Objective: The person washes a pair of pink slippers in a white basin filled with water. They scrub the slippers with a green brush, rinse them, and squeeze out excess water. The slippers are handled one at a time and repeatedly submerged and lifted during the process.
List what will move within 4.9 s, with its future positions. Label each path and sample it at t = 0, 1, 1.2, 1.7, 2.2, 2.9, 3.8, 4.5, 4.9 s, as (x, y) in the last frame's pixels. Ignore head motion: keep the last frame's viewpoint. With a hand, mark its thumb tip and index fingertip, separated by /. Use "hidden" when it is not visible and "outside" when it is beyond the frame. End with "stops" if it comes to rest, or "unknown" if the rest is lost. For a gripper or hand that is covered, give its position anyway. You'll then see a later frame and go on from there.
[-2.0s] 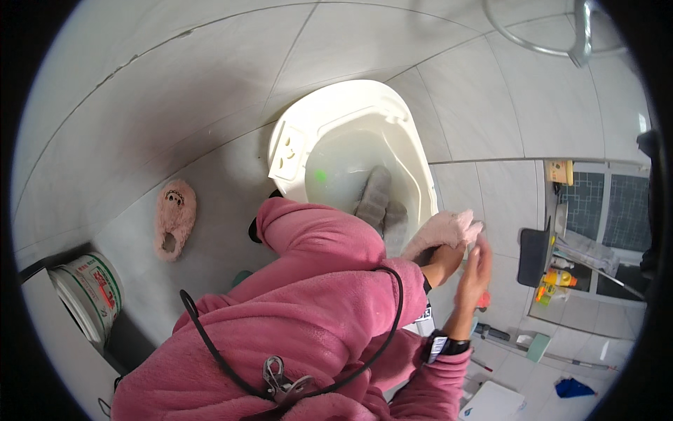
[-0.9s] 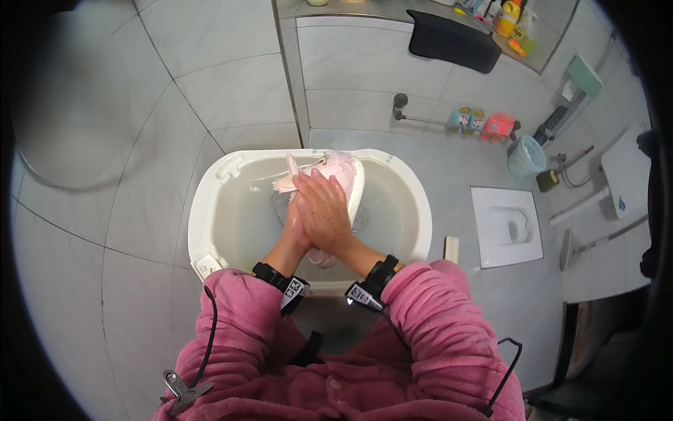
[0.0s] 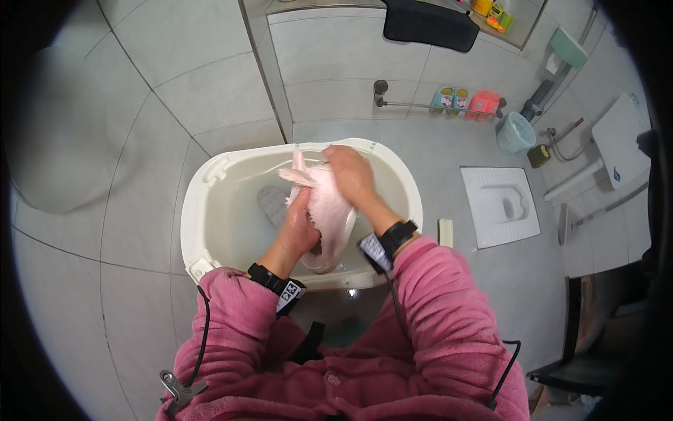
pink fluffy bunny slipper: (328, 208) (305, 196) (290, 192) (306, 182) (296, 193) (304, 201) (293, 192) (291, 193) (287, 192)
left hand: (304, 182)/(325, 177) (328, 218)/(319, 229) (325, 199)/(322, 205) (284, 174)/(311, 164) (323, 193)/(336, 189) (327, 209)/(332, 208) (311, 181)/(328, 181) (295, 174)/(321, 171) (289, 173)/(321, 170)
right hand: (329, 161)/(327, 160) (325, 164)/(321, 158) (305, 193)/(303, 180) (320, 163)/(310, 165) (321, 164)/(322, 158) (326, 165)/(323, 159) (324, 156)/(327, 147) (310, 175)/(317, 162) (311, 179)/(321, 167)

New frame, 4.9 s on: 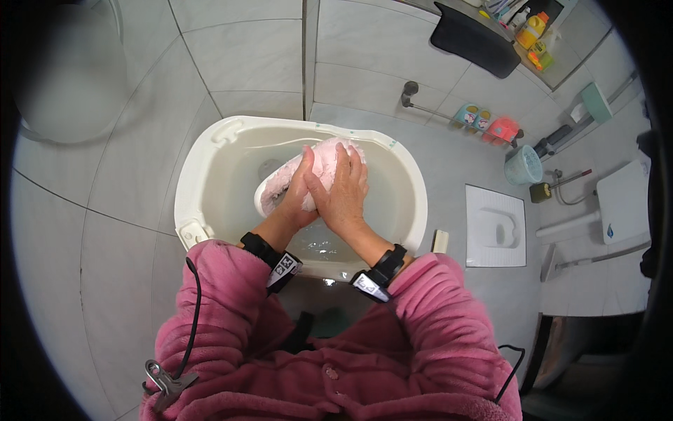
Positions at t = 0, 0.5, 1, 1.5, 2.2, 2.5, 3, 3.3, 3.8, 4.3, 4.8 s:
pink fluffy bunny slipper: (305, 171) (305, 179) (309, 164) (313, 177) (306, 172) (314, 178) (318, 170) (317, 159) (343, 184) (320, 190) (314, 170)
left hand: (313, 152)/(345, 156) (316, 152)/(349, 164) (329, 158)/(345, 162) (344, 191)/(345, 185) (343, 194)/(341, 185) (340, 184)/(347, 182) (308, 147)/(342, 146) (304, 143)/(338, 142) (338, 187)/(343, 170) (308, 151)/(332, 148) (295, 146)/(326, 143)
right hand: (333, 163)/(345, 153) (347, 151)/(357, 147) (359, 140)/(362, 149) (363, 145)/(368, 150) (325, 158)/(343, 147) (357, 145)/(363, 142) (341, 145)/(346, 139) (331, 150)/(342, 140) (312, 169)/(314, 154) (326, 155)/(331, 146) (314, 165)/(322, 147)

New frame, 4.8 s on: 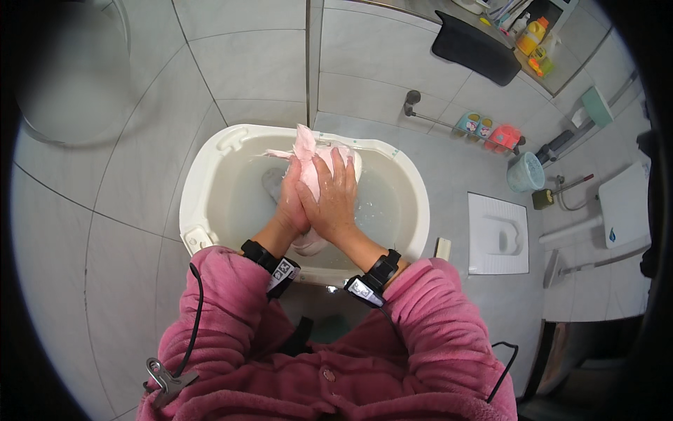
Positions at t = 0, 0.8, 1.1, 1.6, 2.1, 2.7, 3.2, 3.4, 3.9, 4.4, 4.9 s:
pink fluffy bunny slipper: (317, 179) (316, 191) (326, 183) (321, 163) (329, 162) (324, 177) (338, 182) (338, 174) (329, 157) (334, 159) (341, 165)
left hand: (298, 155)/(328, 153) (314, 164)/(326, 166) (313, 158)/(336, 156) (348, 182)/(349, 165) (316, 175)/(311, 169) (319, 178)/(315, 170) (332, 167)/(322, 166) (314, 159)/(331, 161) (324, 168)/(320, 154) (325, 164)/(318, 150) (335, 178)/(324, 155)
right hand: (316, 174)/(324, 156) (324, 170)/(332, 155) (330, 164)/(341, 143) (348, 167)/(352, 160) (338, 166)/(349, 156) (325, 174)/(336, 168) (354, 166)/(362, 149) (358, 158)/(365, 145) (325, 182)/(327, 170) (319, 197)/(326, 181) (348, 161)/(328, 158)

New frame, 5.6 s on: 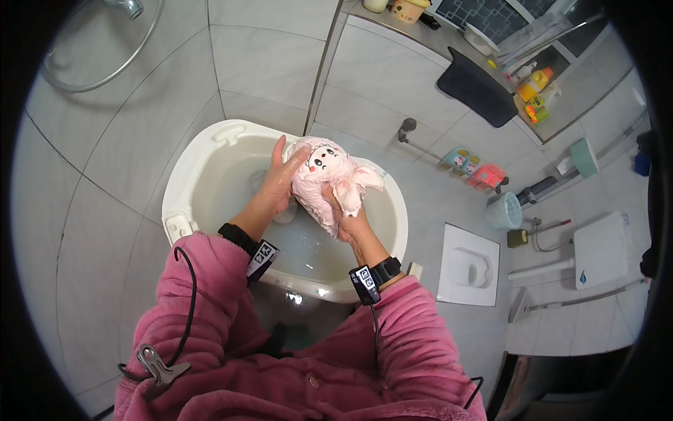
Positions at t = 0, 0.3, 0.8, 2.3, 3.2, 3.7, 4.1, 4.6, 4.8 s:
pink fluffy bunny slipper: (324, 181) (326, 191) (329, 201) (331, 190) (333, 186) (325, 189) (332, 182) (314, 203) (321, 193)
left hand: (312, 157)/(298, 146) (318, 178)/(311, 148) (312, 166)/(313, 163) (309, 171)/(306, 169) (320, 178)/(312, 171) (303, 170)/(300, 171) (320, 182)/(304, 175) (315, 181)/(315, 173) (326, 204)/(331, 189)
right hand: (326, 185)/(329, 173) (346, 173)/(329, 170) (308, 200)/(313, 191) (301, 200)/(308, 190) (362, 174)/(338, 165) (306, 200)/(309, 201) (342, 177)/(331, 174) (325, 190)/(309, 187) (347, 181)/(329, 186)

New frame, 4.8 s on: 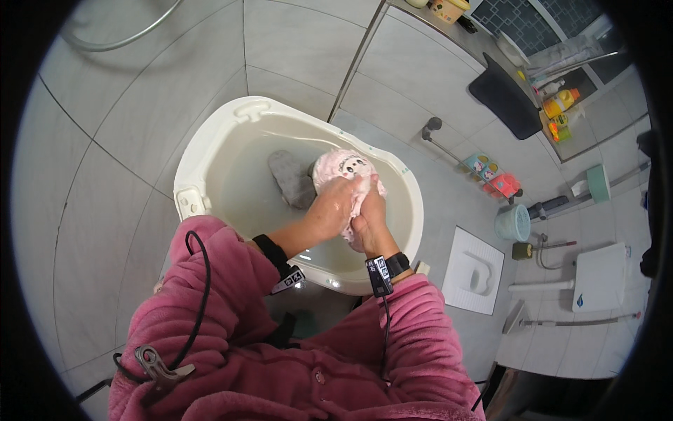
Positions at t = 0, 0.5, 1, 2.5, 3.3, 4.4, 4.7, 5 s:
pink fluffy bunny slipper: (347, 183) (350, 199) (349, 182) (357, 182) (359, 177) (357, 200) (364, 200) (364, 195)
left hand: (352, 195)/(359, 180) (339, 160)/(337, 152) (339, 173)/(338, 164) (360, 193)/(347, 163) (349, 188)/(348, 155) (346, 181)/(346, 170) (358, 198)/(354, 181) (361, 208)/(363, 176)
right hand: (374, 173)/(354, 176) (374, 172)/(351, 170) (374, 166)/(348, 161) (393, 162)/(366, 155) (389, 164)/(365, 162) (351, 178)/(347, 178) (373, 166)/(360, 172) (372, 168)/(357, 172)

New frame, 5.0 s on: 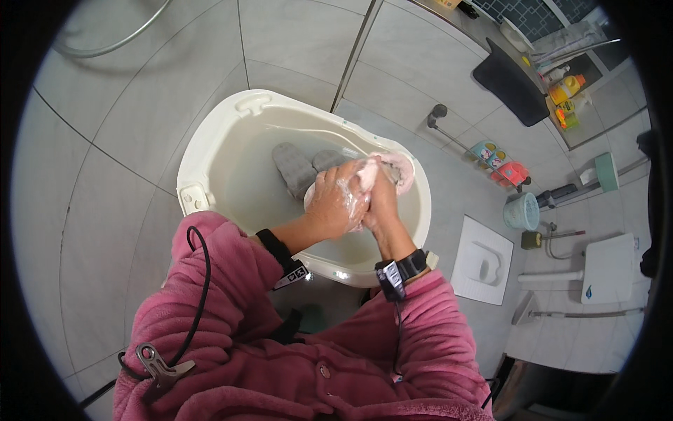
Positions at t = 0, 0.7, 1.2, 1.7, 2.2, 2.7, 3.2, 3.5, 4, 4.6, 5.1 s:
pink fluffy bunny slipper: (368, 184) (353, 195) (355, 194) (372, 176) (355, 152) (354, 165) (353, 172) (353, 156) (353, 170) (350, 155) (349, 178)
left hand: (365, 198)/(366, 165) (356, 190)/(356, 165) (342, 163)/(341, 167) (359, 170)/(346, 155) (346, 152)/(323, 134) (344, 160)/(350, 159) (352, 164)/(350, 153) (335, 143)/(355, 147) (343, 162)/(357, 165) (332, 138)/(356, 144) (343, 160)/(361, 172)
right hand: (376, 156)/(360, 161) (370, 162)/(363, 166) (329, 189)/(342, 187) (415, 162)/(394, 153) (344, 171)/(353, 160) (351, 163)/(345, 157) (375, 151)/(347, 161) (330, 181)/(340, 180) (366, 144)/(359, 142) (336, 191)/(339, 174) (323, 198)/(327, 171)

